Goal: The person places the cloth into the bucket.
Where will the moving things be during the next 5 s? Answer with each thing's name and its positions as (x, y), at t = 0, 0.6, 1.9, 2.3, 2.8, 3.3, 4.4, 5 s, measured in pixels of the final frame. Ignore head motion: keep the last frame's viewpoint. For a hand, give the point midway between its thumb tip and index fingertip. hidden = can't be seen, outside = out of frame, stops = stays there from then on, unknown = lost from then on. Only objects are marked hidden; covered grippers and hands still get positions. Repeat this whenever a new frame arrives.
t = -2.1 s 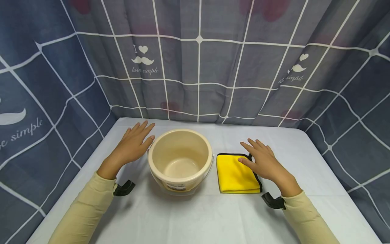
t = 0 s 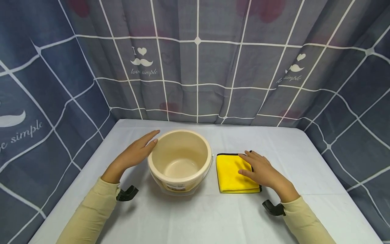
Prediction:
right hand: (239, 165) (239, 169) (239, 174) (239, 174) (239, 175) (239, 175) (242, 168) (242, 165)

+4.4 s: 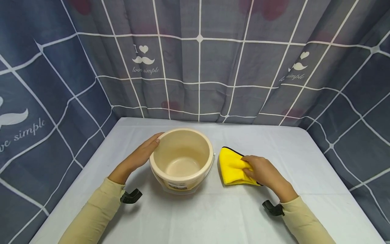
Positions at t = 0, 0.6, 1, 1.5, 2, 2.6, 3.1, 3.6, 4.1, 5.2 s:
yellow cloth with black trim: (238, 168) (238, 165) (239, 164) (238, 164) (238, 162) (238, 160) (238, 159) (238, 158) (237, 157) (236, 154)
right hand: (243, 167) (244, 164) (244, 163) (245, 162) (245, 161) (245, 160) (245, 158) (245, 157) (245, 156) (244, 153)

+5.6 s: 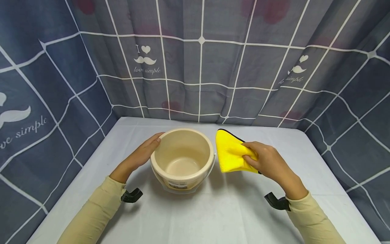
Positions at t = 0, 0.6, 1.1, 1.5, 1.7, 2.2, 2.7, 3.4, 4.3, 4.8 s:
yellow cloth with black trim: (235, 153) (234, 151) (232, 149) (229, 146) (228, 146) (226, 145) (223, 145) (218, 144) (211, 145) (207, 145)
right hand: (244, 152) (243, 150) (242, 148) (239, 145) (238, 145) (236, 144) (233, 144) (229, 141) (221, 142) (218, 141)

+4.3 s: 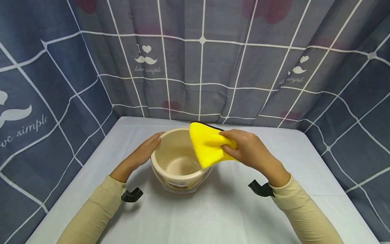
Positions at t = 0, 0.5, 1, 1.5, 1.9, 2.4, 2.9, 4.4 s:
yellow cloth with black trim: (211, 145) (207, 145) (204, 145) (200, 146) (196, 146) (193, 149) (190, 151) (186, 155)
right hand: (222, 141) (218, 141) (215, 140) (210, 140) (206, 140) (202, 141) (197, 144) (188, 151)

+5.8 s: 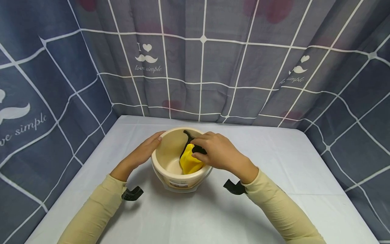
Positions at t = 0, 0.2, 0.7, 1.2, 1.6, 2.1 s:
right hand: (190, 150) (192, 149) (195, 147) (200, 145) (203, 145) (206, 145)

